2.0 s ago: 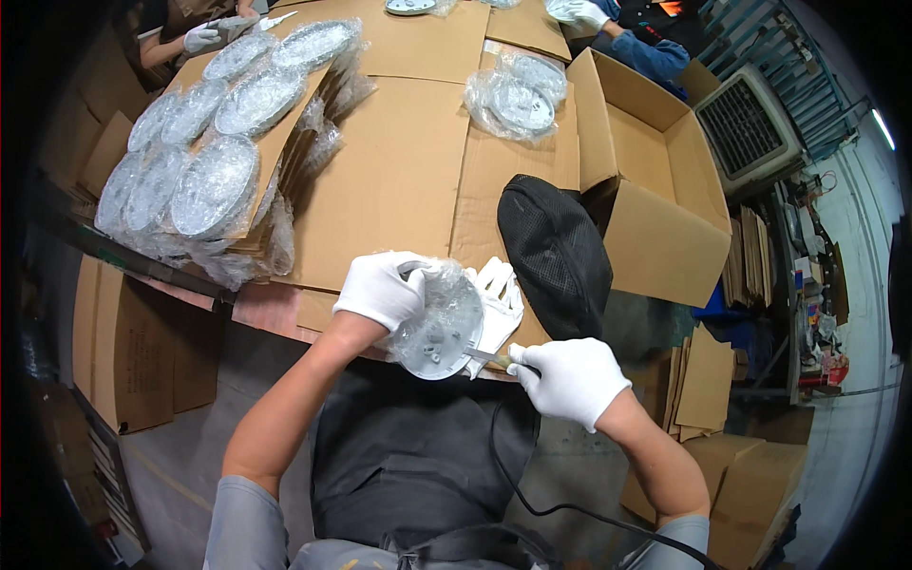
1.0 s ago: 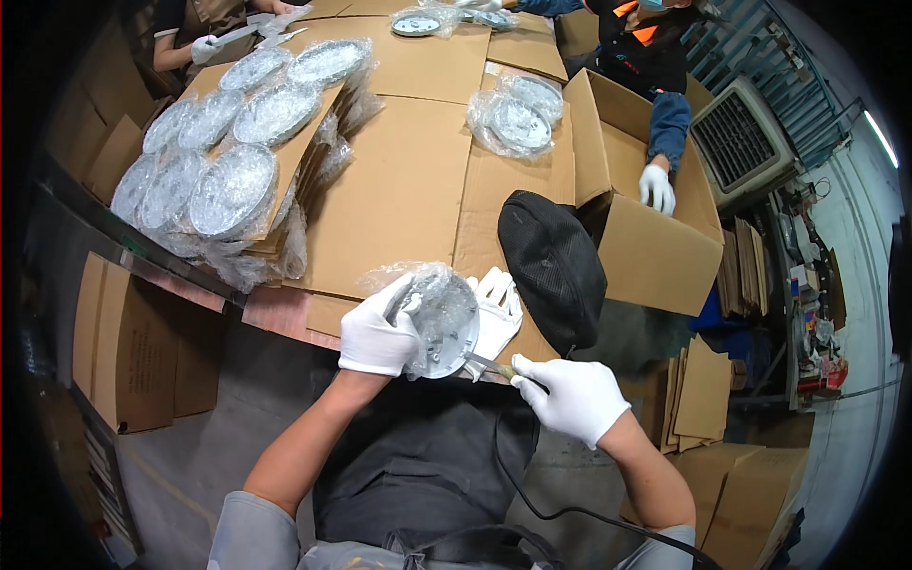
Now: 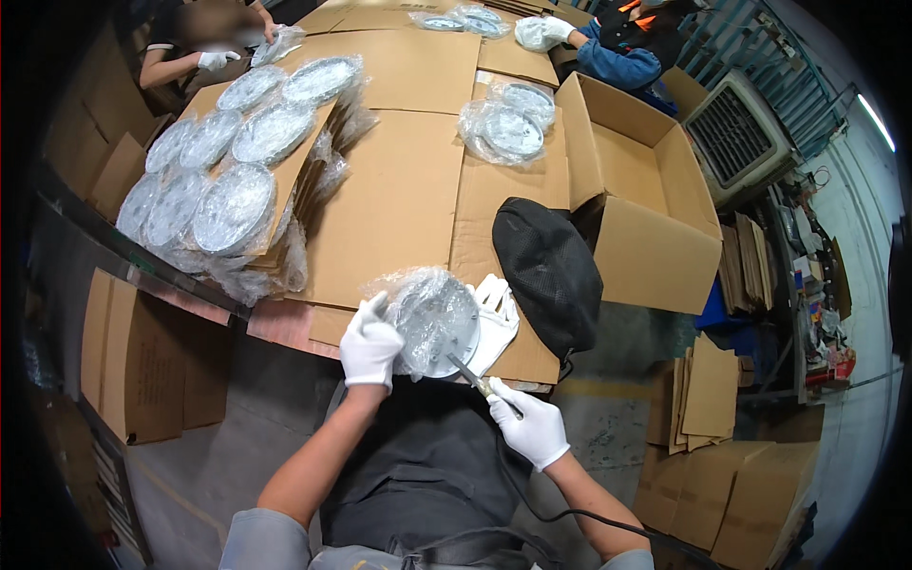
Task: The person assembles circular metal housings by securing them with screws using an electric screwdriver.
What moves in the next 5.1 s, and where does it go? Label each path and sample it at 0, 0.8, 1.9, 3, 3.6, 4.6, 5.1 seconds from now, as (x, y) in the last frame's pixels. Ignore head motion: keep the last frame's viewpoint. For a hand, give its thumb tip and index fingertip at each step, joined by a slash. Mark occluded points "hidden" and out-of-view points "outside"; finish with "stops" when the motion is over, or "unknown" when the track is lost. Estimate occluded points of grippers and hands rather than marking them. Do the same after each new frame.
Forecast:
hand tool with olive handle and metal blade: (479, 383) (512, 294) (520, 338) (489, 370) (494, 365) (507, 355) (501, 351)
round metal housing in bubble wrap: (433, 325) (457, 370) (436, 323) (437, 315) (442, 315) (430, 322) (430, 318)
left hand: (385, 319)/(387, 296) (410, 333)/(407, 293) (391, 305)/(383, 291) (396, 312)/(394, 284) (400, 321)/(404, 288) (402, 293)/(410, 275) (413, 287)/(421, 277)
right hand: (490, 402)/(493, 383) (499, 326)/(494, 319) (516, 358)/(526, 327) (507, 390)/(505, 371) (508, 376)/(506, 362) (526, 369)/(522, 355) (516, 364)/(519, 360)

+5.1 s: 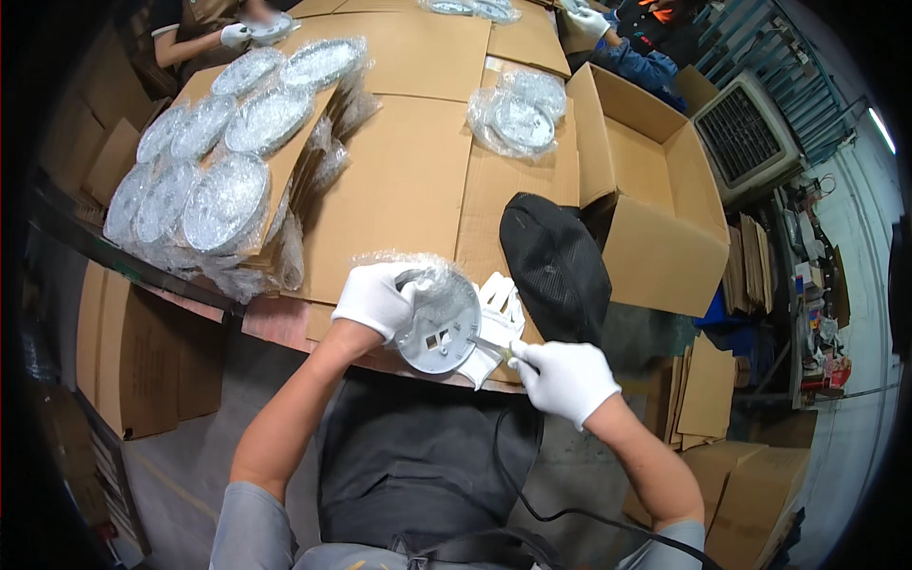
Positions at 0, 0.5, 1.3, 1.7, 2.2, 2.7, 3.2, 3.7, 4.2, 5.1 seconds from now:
hand tool with olive handle and metal blade: (506, 352) (504, 360) (523, 359) (541, 371) (540, 379) (545, 377) (566, 364) (576, 337) (518, 310) (533, 333)
round metal housing in bubble wrap: (435, 319) (438, 320) (436, 307) (500, 179) (516, 168) (522, 143) stops
round metal housing in bubble wrap: (225, 202) (225, 202) (225, 202) (225, 202) (225, 202) (225, 202) (228, 201) (299, 269) (436, 369) (438, 354)
left hand: (417, 285)/(426, 273) (417, 286)/(428, 272) (404, 275)/(421, 242) (462, 182)/(484, 122) (497, 147)/(500, 144) (502, 119)/(500, 114) (349, 164)/(341, 145) (335, 320)/(338, 302) (431, 436)/(430, 415) (393, 335)/(393, 299)
right hand: (521, 366)/(524, 362) (523, 371)/(521, 358) (535, 382)/(537, 363) (549, 393)/(547, 373) (547, 401)/(544, 383) (551, 400)/(548, 383) (574, 389)/(572, 372) (542, 371)/(543, 337) (482, 347)/(483, 325) (491, 375)/(490, 345)

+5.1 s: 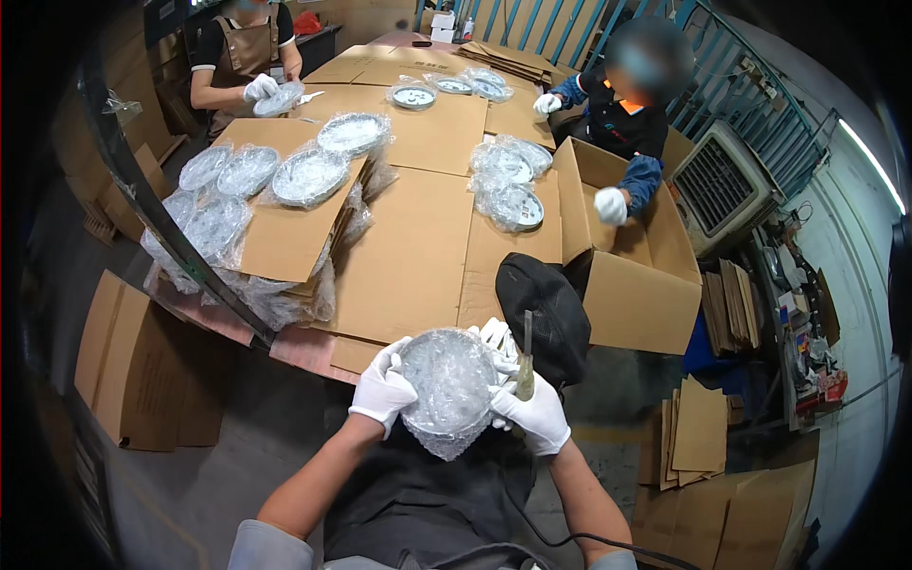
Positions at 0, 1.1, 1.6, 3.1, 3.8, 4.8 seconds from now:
hand tool with olive handle and metal blade: (526, 362) (504, 424) (553, 357) (521, 389) (492, 399) (494, 398)
round metal housing in bubble wrap: (446, 383) (452, 374) (486, 376) (452, 363) stops
left hand: (406, 369)/(407, 340) (432, 378)/(430, 347) (406, 367)/(409, 383) (419, 342)/(432, 310) (418, 362)/(445, 322) (420, 360)/(437, 323)
right hand: (491, 395)/(490, 375) (488, 412)/(487, 409) (525, 378)/(529, 375) (528, 406)/(533, 380) (512, 421)/(507, 400) (511, 411)/(509, 402)

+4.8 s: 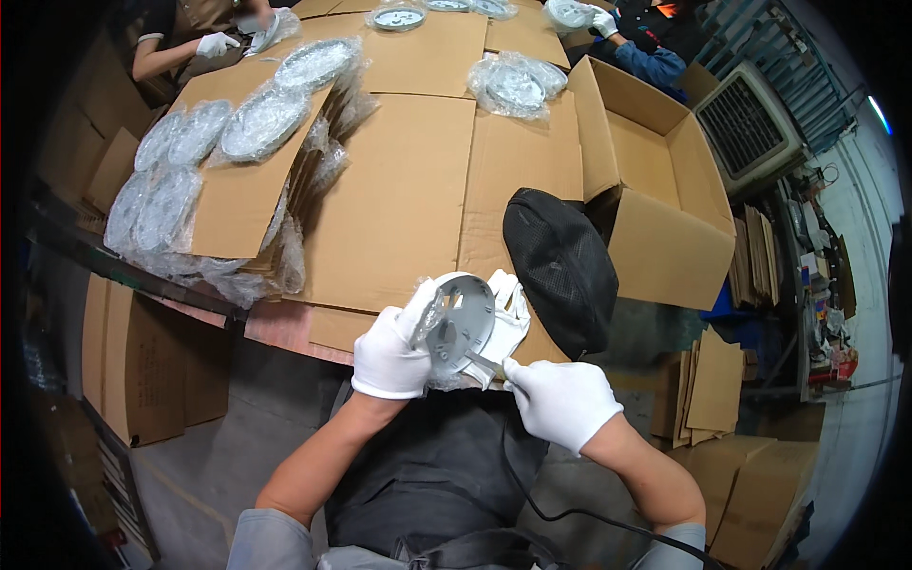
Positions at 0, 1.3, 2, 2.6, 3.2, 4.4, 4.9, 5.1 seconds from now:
left hand: (411, 328)/(428, 283) (438, 303)/(458, 283) (417, 305)/(419, 275) (406, 319)/(424, 281) (415, 338)/(386, 297) (419, 284)/(433, 274) (400, 318)/(399, 274) (398, 319)/(409, 277)
right hand: (520, 387)/(517, 376) (534, 371)/(531, 357) (520, 386)/(520, 367) (526, 380)/(528, 370) (508, 391)/(511, 371) (527, 375)/(526, 360) (528, 385)/(531, 368) (525, 387)/(526, 370)

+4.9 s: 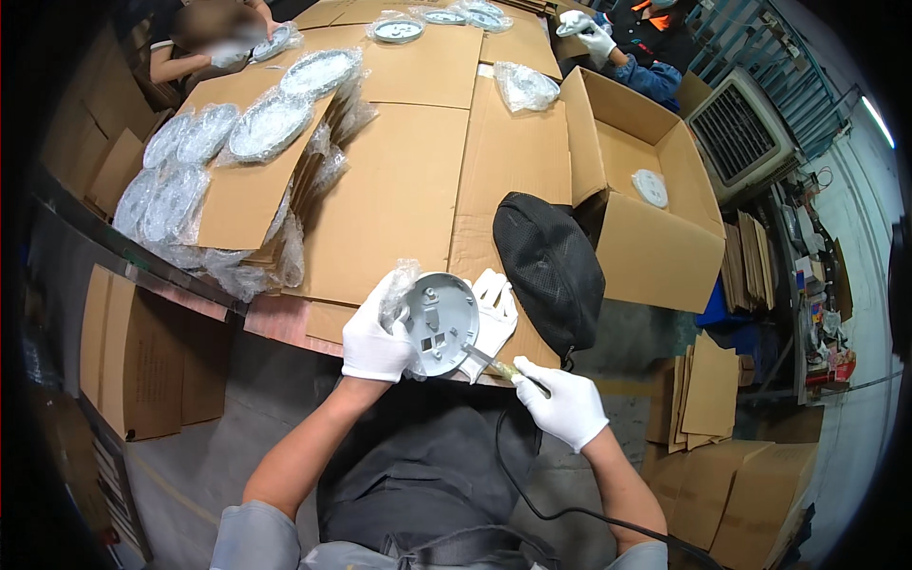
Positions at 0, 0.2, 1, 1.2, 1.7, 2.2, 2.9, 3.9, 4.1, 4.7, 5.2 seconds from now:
hand tool with olive handle and metal blade: (499, 366) (495, 367) (483, 374) (509, 370) (500, 355) (495, 365) (490, 374) (498, 370) (508, 356) (496, 356) (528, 357)
left hand: (393, 315)/(392, 273) (390, 316)/(401, 276) (410, 324)/(397, 297) (407, 295)/(404, 267) (449, 276)/(450, 266) (404, 286)/(409, 275) (398, 306)/(407, 275) (399, 298)/(401, 273) (412, 287)/(427, 268) (407, 282)/(417, 274) (408, 286)/(412, 257)
right hand: (517, 381)/(519, 365) (513, 382)/(515, 367) (501, 391)/(504, 373) (525, 390)/(527, 366) (517, 366)/(516, 356) (512, 379)/(512, 361) (509, 384)/(508, 370) (514, 389)/(515, 367) (527, 371)/(526, 355) (516, 367)/(515, 359) (542, 376)/(543, 361)

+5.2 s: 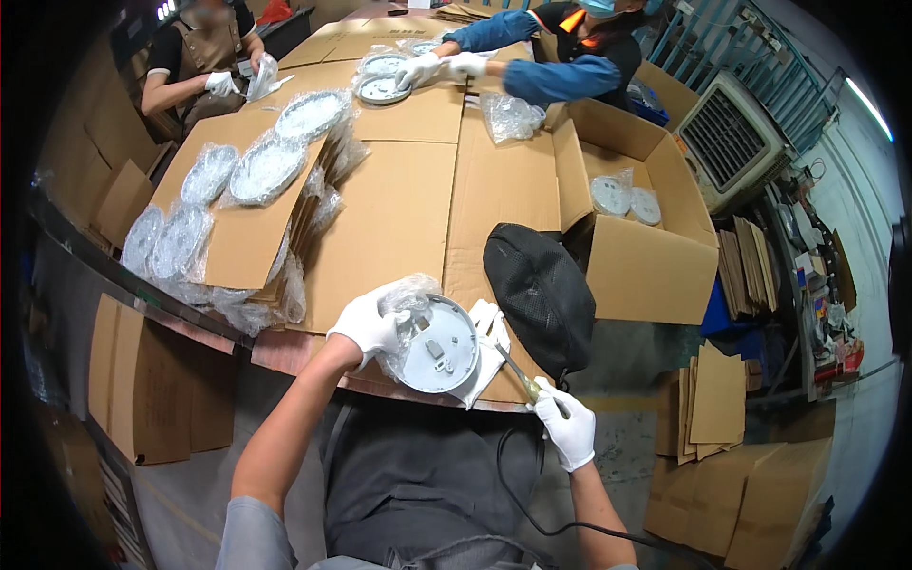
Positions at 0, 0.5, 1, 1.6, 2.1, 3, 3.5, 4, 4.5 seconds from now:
hand tool with olive handle and metal blade: (524, 380) (558, 386) (555, 399) (533, 392) (563, 410) (578, 367) (533, 334) (545, 328) hidden
round metal housing in bubble wrap: (433, 343) (496, 196) (512, 176) (513, 152) stops
round metal housing in bubble wrap: (266, 168) (266, 168) (266, 168) (266, 168) (266, 168) (293, 229) (459, 376) (467, 403) (476, 397)
left hand: (405, 316)/(408, 289) (462, 189)/(458, 162) (479, 162)/(451, 137) (489, 202)/(493, 201) (457, 193)/(465, 184) (327, 254)/(330, 227) (463, 443)/(466, 424) (427, 378)/(441, 358) (445, 396)/(445, 352)
right hand: (539, 398)/(539, 384) (568, 407)/(564, 392) (563, 419)/(560, 405) (552, 416)/(549, 400) (565, 425)/(564, 411) (550, 400)/(557, 371) (504, 360)/(507, 361) (512, 363)/(501, 360) (505, 368)/(490, 361)

